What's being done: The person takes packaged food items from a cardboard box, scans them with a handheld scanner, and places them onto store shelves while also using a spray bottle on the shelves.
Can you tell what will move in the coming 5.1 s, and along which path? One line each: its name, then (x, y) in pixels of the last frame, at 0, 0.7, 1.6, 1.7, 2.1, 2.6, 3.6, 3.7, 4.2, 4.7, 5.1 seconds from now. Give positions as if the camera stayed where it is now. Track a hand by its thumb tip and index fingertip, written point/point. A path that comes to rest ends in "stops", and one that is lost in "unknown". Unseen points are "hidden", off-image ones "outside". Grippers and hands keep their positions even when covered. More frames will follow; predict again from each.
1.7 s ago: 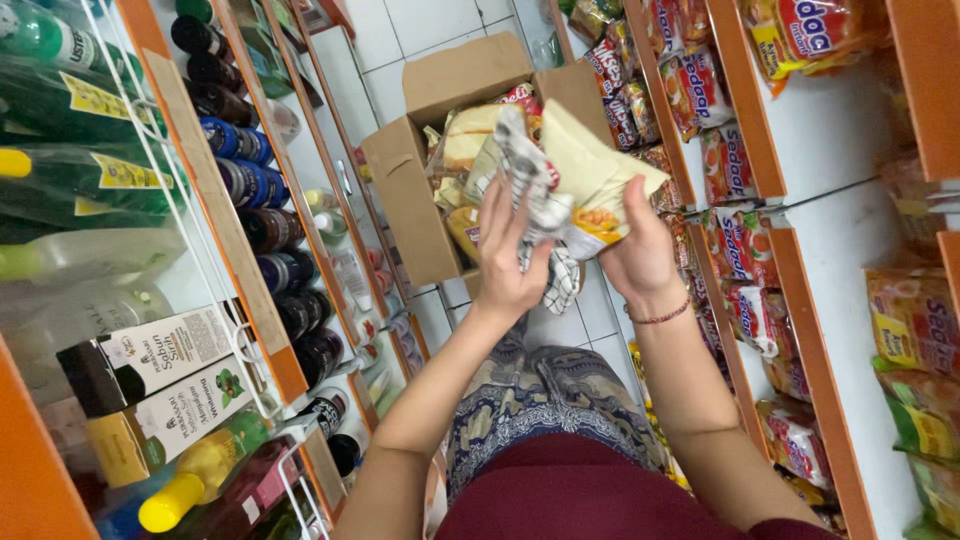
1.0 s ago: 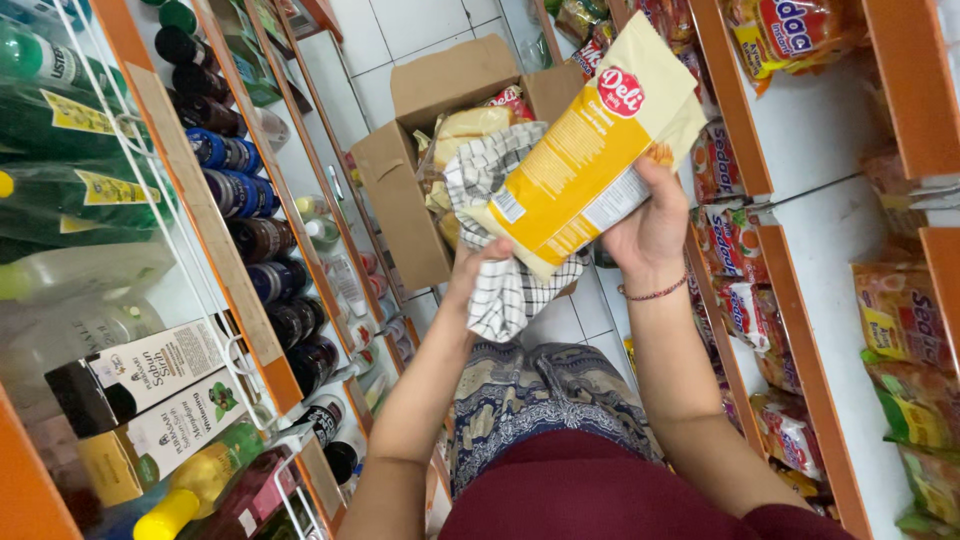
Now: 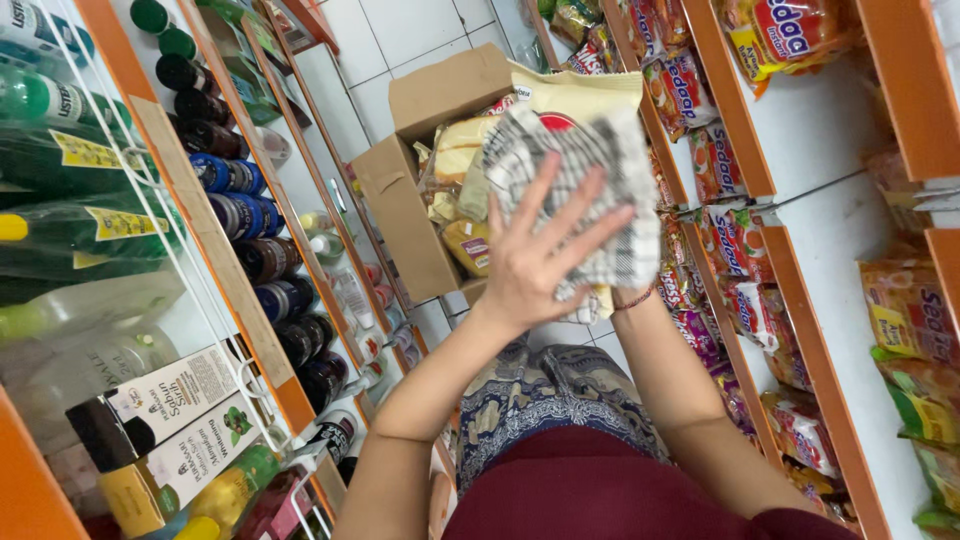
yellow Deli croissant pack: (582, 150) (621, 220) (767, 252) (792, 287) (947, 499) outside outside outside outside outside outside
checkered cloth: (573, 202) (512, 178) (511, 190) stops
left hand: (594, 262)/(617, 199) (533, 165)/(513, 137) (757, 289)/(752, 229) (800, 304)/(792, 263) outside outside outside outside outside outside outside
right hand: (595, 175)/(568, 153) (652, 212)/(597, 211) (689, 314)/(733, 254) (704, 341)/(764, 286) (846, 494)/(925, 481) outside outside outside outside outside outside

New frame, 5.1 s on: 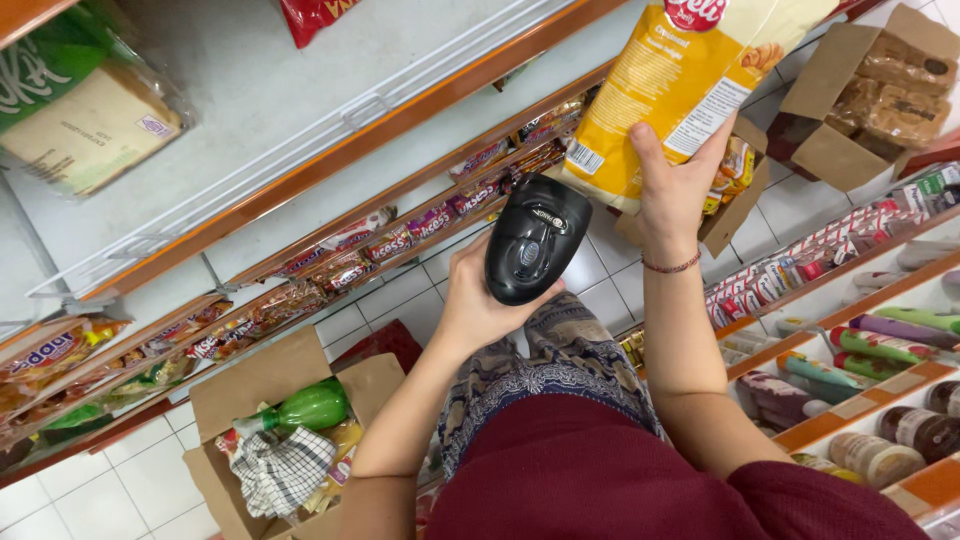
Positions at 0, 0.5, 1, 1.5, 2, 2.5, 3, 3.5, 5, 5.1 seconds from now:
yellow Deli croissant pack: (682, 83) (685, 58) outside outside outside outside hidden hidden hidden hidden
black handheld barcode scanner: (535, 240) (524, 217) (515, 208) (511, 92) outside outside outside outside outside outside
left hand: (562, 286)/(536, 238) (556, 260)/(532, 221) (550, 276)/(514, 103) (570, 169)/(468, 14) (516, 96)/outside (572, 11)/outside outside outside outside outside
right hand: (637, 127)/(712, 80) (628, 115)/(710, 60) (596, 130)/(610, 37) (569, 93)/outside outside outside outside outside outside outside

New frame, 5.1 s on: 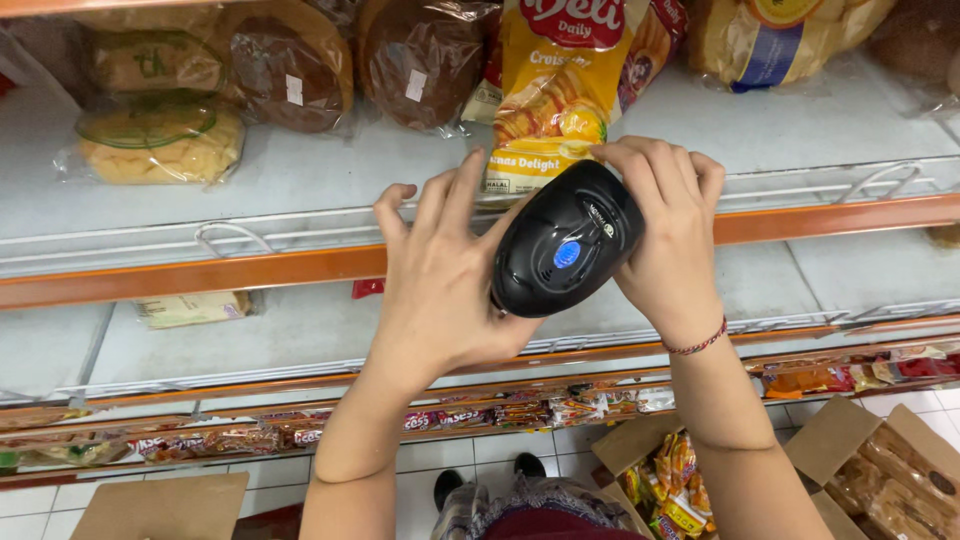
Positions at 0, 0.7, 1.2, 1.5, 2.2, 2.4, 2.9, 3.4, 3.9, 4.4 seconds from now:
yellow Deli croissant pack: (558, 87) (505, 172) stops
black handheld barcode scanner: (566, 240) (470, 318) (327, 432) outside outside outside outside outside outside outside
left hand: (543, 306)/(540, 196) (486, 383)/(454, 321) (329, 497)/(310, 490) outside outside outside outside outside outside outside
right hand: (593, 204)/(597, 150) (569, 276)/(576, 260) (330, 457)/(318, 454) outside outside outside outside outside (144, 537)/(154, 537) outside

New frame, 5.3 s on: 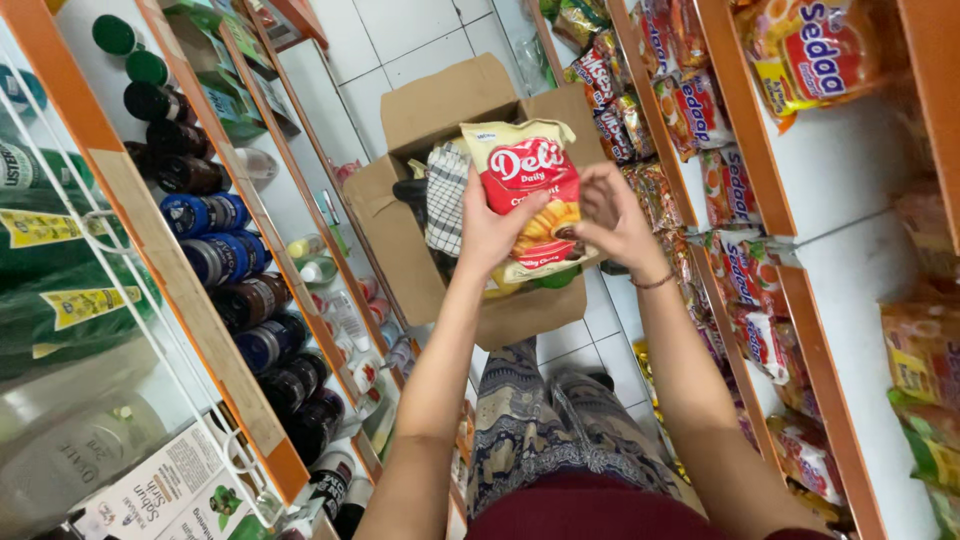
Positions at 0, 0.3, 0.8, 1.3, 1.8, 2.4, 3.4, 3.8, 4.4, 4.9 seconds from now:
red Deli croissant pack: (530, 199) (620, 245) (834, 412) outside outside outside outside hidden outside outside
left hand: (547, 196)/(515, 154) (639, 265)/(615, 198) (827, 429)/(844, 339) outside outside outside outside outside outside outside
right hand: (573, 227)/(582, 185) (686, 216)/(689, 192) outside outside outside outside outside outside outside outside

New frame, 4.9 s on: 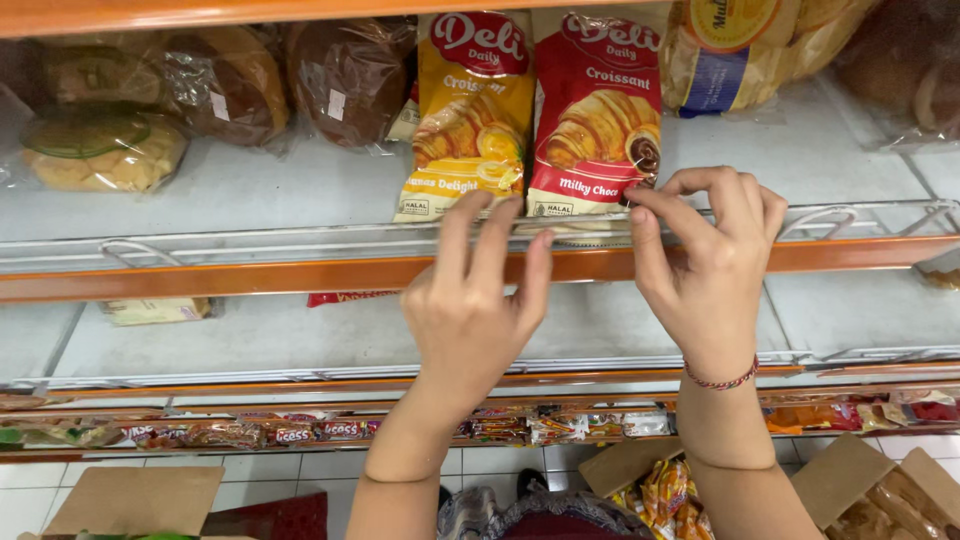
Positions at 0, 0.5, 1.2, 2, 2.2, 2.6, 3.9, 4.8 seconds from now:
red Deli croissant pack: (597, 117) (584, 145) hidden hidden hidden hidden hidden hidden
clear pack of sliced bread: outside outside outside outside outside outside outside (90, 539)
left hand: (540, 230)/(510, 202) (474, 291)/(439, 252) outside/(84, 533) outside outside outside outside outside
right hand: (636, 209)/(634, 203) (562, 297)/(564, 278) (136, 497)/(117, 499) outside outside outside/(68, 539) outside outside

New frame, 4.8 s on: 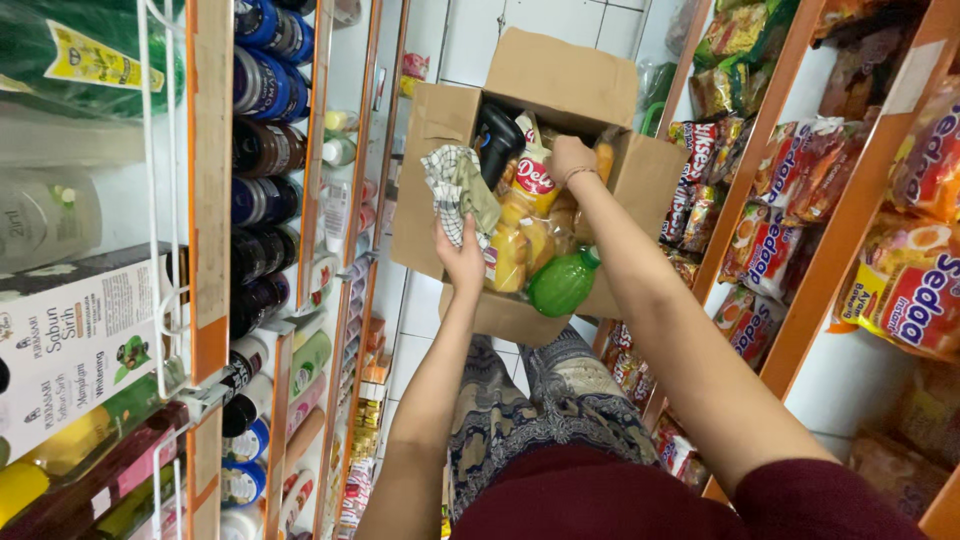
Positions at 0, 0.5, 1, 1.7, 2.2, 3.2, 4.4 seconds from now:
checkered cloth: (447, 187) (480, 176) (511, 168) (548, 242) stops
yellow Deli croissant pack: (530, 180) (568, 174) (636, 178) (675, 223) (665, 316) (759, 462) outside
pale green cloth: (478, 192) (510, 184) (550, 192) (529, 162) (572, 230) (695, 410) (626, 411)
left hand: (469, 213)/(451, 201) (488, 207)/(488, 201) (529, 223)/(529, 175) (524, 170)/(490, 144) (566, 276)/(575, 221) (650, 476)/(705, 490) (598, 452)/(654, 435)
right hand: (545, 161)/(556, 155) (597, 160)/(591, 144) (689, 175)/(680, 172) (753, 227)/(745, 231) (783, 346)/(761, 323) (743, 474)/(778, 423) outside

